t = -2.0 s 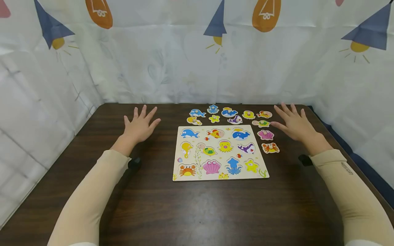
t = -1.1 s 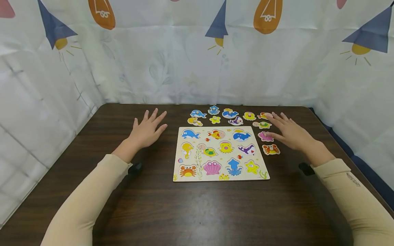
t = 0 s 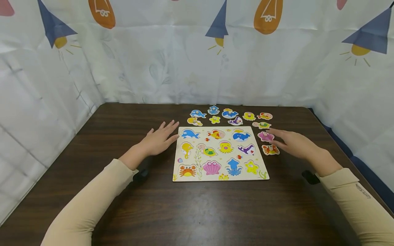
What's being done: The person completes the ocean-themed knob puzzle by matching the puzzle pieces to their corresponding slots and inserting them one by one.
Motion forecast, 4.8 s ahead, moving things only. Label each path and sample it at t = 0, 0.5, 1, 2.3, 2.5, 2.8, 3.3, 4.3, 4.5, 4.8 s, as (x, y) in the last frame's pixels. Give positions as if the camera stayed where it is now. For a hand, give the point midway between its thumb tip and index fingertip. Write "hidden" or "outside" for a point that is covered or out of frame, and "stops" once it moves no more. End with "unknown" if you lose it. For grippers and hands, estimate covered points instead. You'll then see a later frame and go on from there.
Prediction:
orange crab puzzle piece: (270, 150) (270, 150) (270, 150) (271, 149) (270, 149) (271, 149) (268, 147) (238, 152) (231, 153) (222, 155)
right hand: (265, 138) (266, 146) (266, 148) (266, 151) (266, 151) (267, 150) (264, 148) (234, 155) (226, 156) (216, 158)

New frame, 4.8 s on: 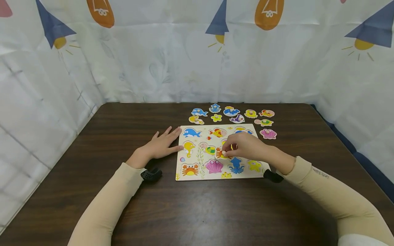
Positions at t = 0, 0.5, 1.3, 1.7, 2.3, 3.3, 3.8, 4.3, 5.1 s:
orange crab puzzle piece: (224, 154) (210, 157) (196, 167) (191, 169) stops
right hand: (218, 157) (205, 160) (190, 169) (184, 172) (181, 172) (182, 173) (191, 163) (212, 149) (250, 134)

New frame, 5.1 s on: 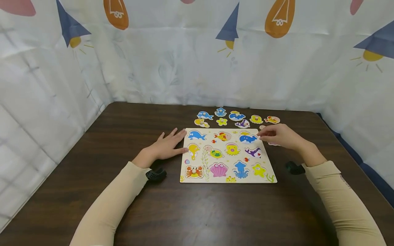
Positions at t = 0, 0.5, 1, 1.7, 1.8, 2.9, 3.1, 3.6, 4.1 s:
pink shell puzzle piece: (274, 140) (274, 140) (273, 140) (273, 140) (274, 139) (263, 140) (259, 140) (246, 146) (235, 156)
right hand: (255, 138) (267, 136) (268, 138) (269, 138) (269, 138) (257, 138) (253, 140) (239, 146) (228, 156)

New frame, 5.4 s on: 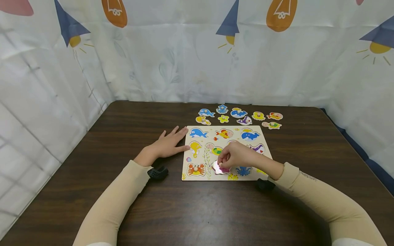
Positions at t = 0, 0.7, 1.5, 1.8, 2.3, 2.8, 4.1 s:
right hand: (214, 169) (212, 169) (220, 162) (228, 153) (249, 129) (263, 123) (269, 124)

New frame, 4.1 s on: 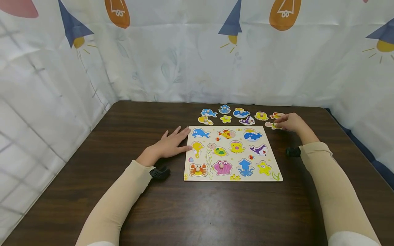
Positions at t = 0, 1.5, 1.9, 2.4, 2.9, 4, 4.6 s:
green turtle puzzle piece: (275, 126) (275, 123) (270, 127) (260, 132) (247, 139) (222, 152) (220, 150)
right hand: (272, 124) (272, 122) (267, 127) (255, 133) (241, 141) (217, 155) (214, 152)

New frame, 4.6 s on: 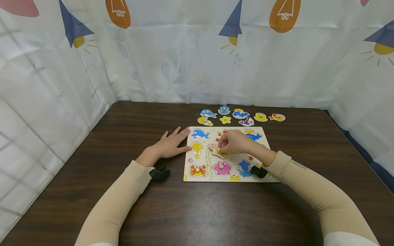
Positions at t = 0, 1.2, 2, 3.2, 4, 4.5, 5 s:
right hand: (214, 153) (212, 152) (212, 152) (243, 130) (270, 114) (276, 115) (275, 116)

